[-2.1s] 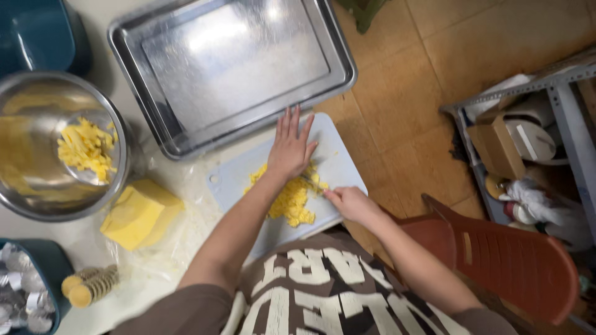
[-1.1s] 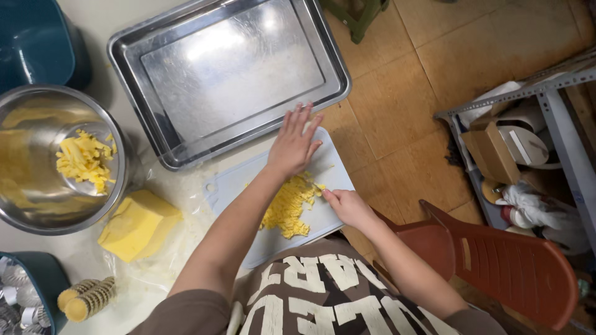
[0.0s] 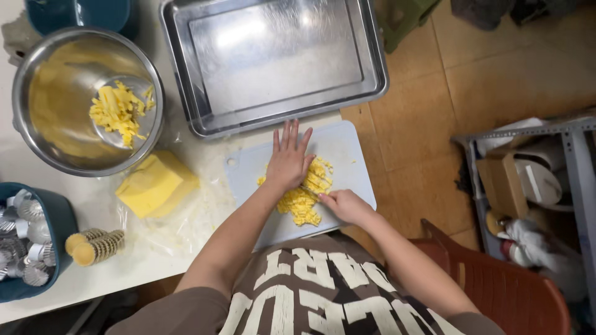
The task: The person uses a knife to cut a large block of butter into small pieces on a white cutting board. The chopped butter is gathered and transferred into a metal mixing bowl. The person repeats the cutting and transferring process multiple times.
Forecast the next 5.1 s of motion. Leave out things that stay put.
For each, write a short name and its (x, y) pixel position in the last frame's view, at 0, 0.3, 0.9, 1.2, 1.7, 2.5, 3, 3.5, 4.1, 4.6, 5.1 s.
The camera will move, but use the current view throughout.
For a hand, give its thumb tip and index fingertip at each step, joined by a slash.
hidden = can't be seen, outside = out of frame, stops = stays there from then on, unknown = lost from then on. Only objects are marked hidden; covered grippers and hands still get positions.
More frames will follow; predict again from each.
cleaver with wooden handle: (311, 192) (309, 192) (305, 173) (301, 173) (303, 182) (305, 188) (314, 202) (314, 202) (312, 193) (345, 161) (337, 167)
left hand: (312, 154)/(307, 125) (302, 155)/(293, 128) (276, 148)/(258, 127) (274, 155)/(253, 136) (275, 165)/(253, 146) (280, 172)/(257, 153) (288, 181)/(268, 160) (294, 181)/(273, 160) (272, 178)/(248, 163) (276, 196)/(254, 184) (276, 180)/(256, 168)
right hand: (320, 197)/(328, 206) (317, 196)/(327, 205) (316, 174)/(326, 170) (310, 168)/(322, 166) (312, 175)/(327, 171) (315, 186)/(332, 183) (322, 198)/(338, 194) (321, 200)/(339, 196) (332, 190)/(343, 192) (363, 166)/(365, 186) (353, 174)/(355, 196)

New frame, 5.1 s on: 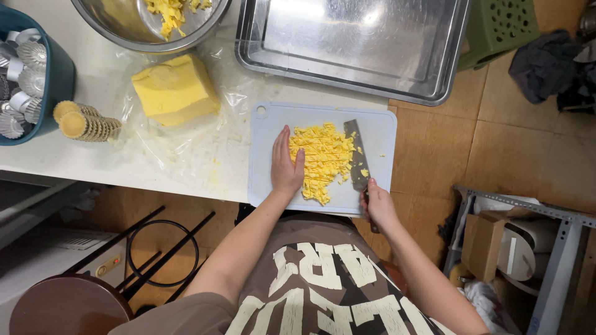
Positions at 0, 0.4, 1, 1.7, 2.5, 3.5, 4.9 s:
cleaver with wooden handle: (359, 166) (351, 162) (349, 166) (346, 176) (347, 182) (305, 128) (304, 122)
pile of chopped butter: (321, 159) (320, 154) (317, 154) (320, 157) (320, 162) (289, 93) (313, 158)
left hand: (301, 150)/(287, 129) (304, 151)/(291, 129) (306, 151)/(291, 127) (309, 153)/(290, 127) (306, 155)/(290, 129) (281, 134)/(268, 92) outside
right hand: (370, 179)/(362, 200) (363, 175)/(359, 197) (362, 170)/(360, 192) (355, 173)/(357, 196) (355, 175)/(358, 197) (324, 123)/(314, 156) (325, 140)/(302, 163)

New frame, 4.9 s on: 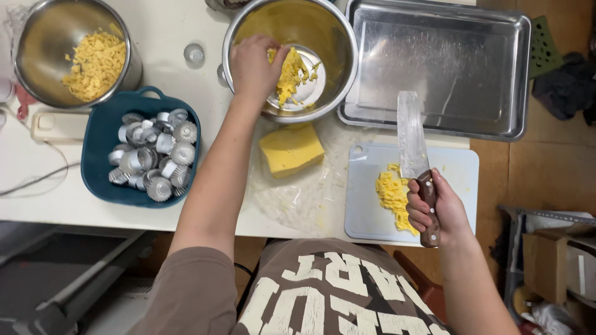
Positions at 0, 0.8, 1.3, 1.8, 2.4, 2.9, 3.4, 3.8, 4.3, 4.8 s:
cleaver with wooden handle: (414, 155) (443, 185) (437, 186) (456, 181) (451, 190) (425, 182) (419, 189) (415, 194) (421, 202) (435, 199)
large yellow butter block: (292, 150) (279, 144) (282, 160) (259, 184) stops
pile of chopped butter: (395, 196) (395, 196) (395, 196) (395, 196) (395, 196) (402, 180) (400, 182) (399, 184) (406, 186) (410, 186)
clear plastic wrap: (298, 183) (284, 177) (291, 180) (265, 191) stops
left hand: (286, 48)/(277, 48) (312, 140)/(292, 115) (312, 165)/(305, 139) (290, 192)/(286, 166) (391, 191)/(377, 169) (396, 176)/(381, 161) (399, 173)/(382, 157) (402, 171)/(386, 155) (396, 167)/(388, 150) (395, 173)/(388, 157)
right hand: (435, 170)/(417, 191) (464, 196)/(450, 216) (457, 197)/(446, 217) (470, 194)/(454, 212) (461, 206)/(451, 221) (438, 192)/(440, 211) (430, 199)/(436, 219) (424, 200)/(434, 221) (431, 202)/(432, 224) (450, 212)/(453, 231)

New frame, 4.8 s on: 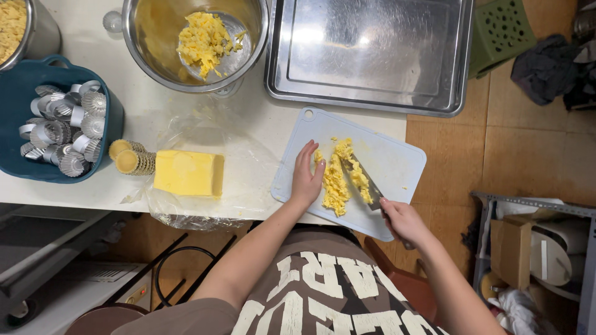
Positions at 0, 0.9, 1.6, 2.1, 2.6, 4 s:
cleaver with wooden handle: (369, 188) (374, 170) (357, 194) (359, 199) (328, 175) (187, 76)
white cutting board: (349, 173) (347, 176) (347, 192) stops
pile of chopped butter: (341, 175) (338, 166) (338, 170) (348, 167) (322, 126) (184, 74)
left hand: (323, 163)/(317, 146) (341, 211)/(330, 179) (348, 175)/(328, 154) (354, 167)/(339, 146) (329, 146)/(318, 112) (197, 91)/(169, 34)
right hand: (382, 200)/(386, 220) (385, 181)/(386, 201) (364, 205)/(366, 216) (363, 206)/(361, 226) (337, 180)/(328, 204) (207, 81)/(198, 108)

